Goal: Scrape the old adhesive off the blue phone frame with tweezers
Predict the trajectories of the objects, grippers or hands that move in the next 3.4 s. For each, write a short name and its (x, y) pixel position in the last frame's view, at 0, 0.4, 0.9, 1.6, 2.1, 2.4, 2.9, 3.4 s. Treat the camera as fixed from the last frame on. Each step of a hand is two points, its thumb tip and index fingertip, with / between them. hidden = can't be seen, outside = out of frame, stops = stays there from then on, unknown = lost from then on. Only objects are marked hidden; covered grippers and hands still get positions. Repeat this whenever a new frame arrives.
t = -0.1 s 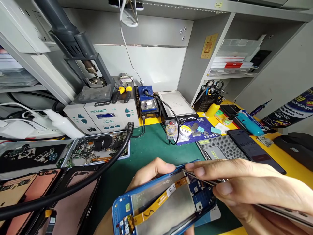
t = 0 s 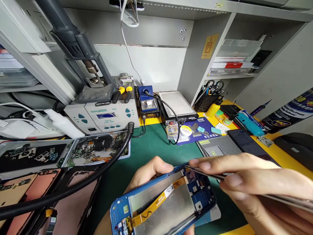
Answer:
blue phone frame: hidden (164, 204) (165, 207) (166, 212) (161, 208) stops
metal tweezers: (249, 190) (257, 155) (252, 143) (237, 149) (245, 188) (246, 195) (248, 192) (247, 191)
right hand: (222, 191)/(227, 191) (225, 158)/(234, 158) (228, 148)/(232, 145) (231, 153)/(231, 146) (215, 192)/(220, 191) (211, 198)/(215, 193) (215, 197)/(218, 195) (210, 188)/(213, 188)

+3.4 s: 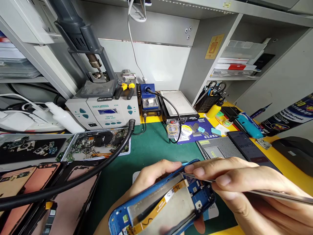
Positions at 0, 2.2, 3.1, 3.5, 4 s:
metal tweezers: (249, 189) (255, 180) (255, 179) (255, 175) (252, 179)
right hand: (212, 186)/(216, 185) (216, 183)/(226, 178) (215, 177)/(225, 173) (220, 176)/(231, 180) (215, 179)/(225, 176)

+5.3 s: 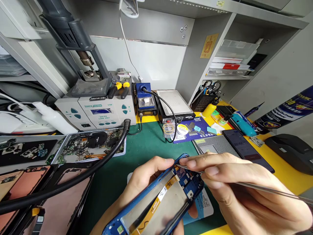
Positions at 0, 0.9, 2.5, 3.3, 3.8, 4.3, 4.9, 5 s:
blue phone frame: (157, 205) (156, 192) (180, 166) (172, 164) (165, 175) (169, 196) (173, 199) (173, 199)
metal tweezers: (242, 183) (261, 145) hidden (204, 158) (239, 133) (261, 167) (248, 190) (249, 191)
left hand: (163, 160)/(192, 196) (153, 146)/(191, 181) (180, 179)/(145, 123) (170, 175)/(155, 127) (152, 146)/(192, 156) (165, 154)/(205, 176) (169, 157)/(188, 168) (168, 158)/(187, 168)
right hand: (205, 180)/(205, 178) (235, 148)/(238, 143) unknown

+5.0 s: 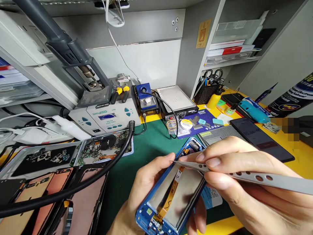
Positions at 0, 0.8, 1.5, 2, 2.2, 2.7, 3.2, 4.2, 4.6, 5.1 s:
metal tweezers: (242, 176) (244, 170) (246, 170) (247, 170) (246, 170) (247, 170) (247, 169) (246, 174) (244, 173) (242, 181)
left hand: (169, 152)/(187, 161) (172, 154)/(213, 177) (171, 154)/(217, 184) (172, 155)/(212, 178) (171, 154)/(212, 177) (172, 154)/(212, 176) (171, 155)/(211, 186) (173, 159)/(201, 168) (172, 159)/(195, 171) (170, 154)/(192, 156)
right hand: (207, 181)/(210, 174) (208, 171)/(218, 173) (209, 174)/(221, 173) (209, 172)/(217, 168) (210, 171)/(219, 169) (210, 173)/(217, 169) (211, 170)/(220, 171) (210, 174)/(218, 174) (203, 178)/(208, 172) (204, 183)/(203, 178)

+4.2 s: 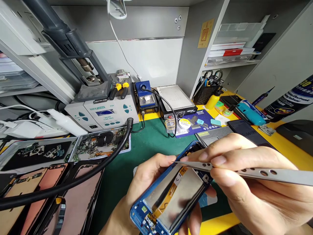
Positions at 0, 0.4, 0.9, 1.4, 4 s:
metal tweezers: (245, 172) (242, 171) (239, 179) (236, 185) (243, 189)
left hand: (171, 157)/(198, 166) (170, 157)/(193, 169) (168, 151)/(189, 154) (168, 152)/(189, 159) unknown
right hand: (207, 172)/(217, 171) (201, 175)/(207, 169) (201, 180)/(201, 176) (197, 183)/(202, 180) (200, 176)/(212, 180)

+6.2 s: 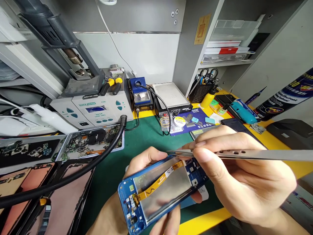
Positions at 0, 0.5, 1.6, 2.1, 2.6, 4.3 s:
metal tweezers: (237, 154) (237, 144) (234, 167) (231, 173) (229, 184) (242, 148)
right hand: (196, 156)/(203, 159) (207, 145)/(211, 150) (200, 162)/(204, 165) (200, 166)/(204, 171) (197, 179)/(203, 174) (247, 143)/(248, 151)

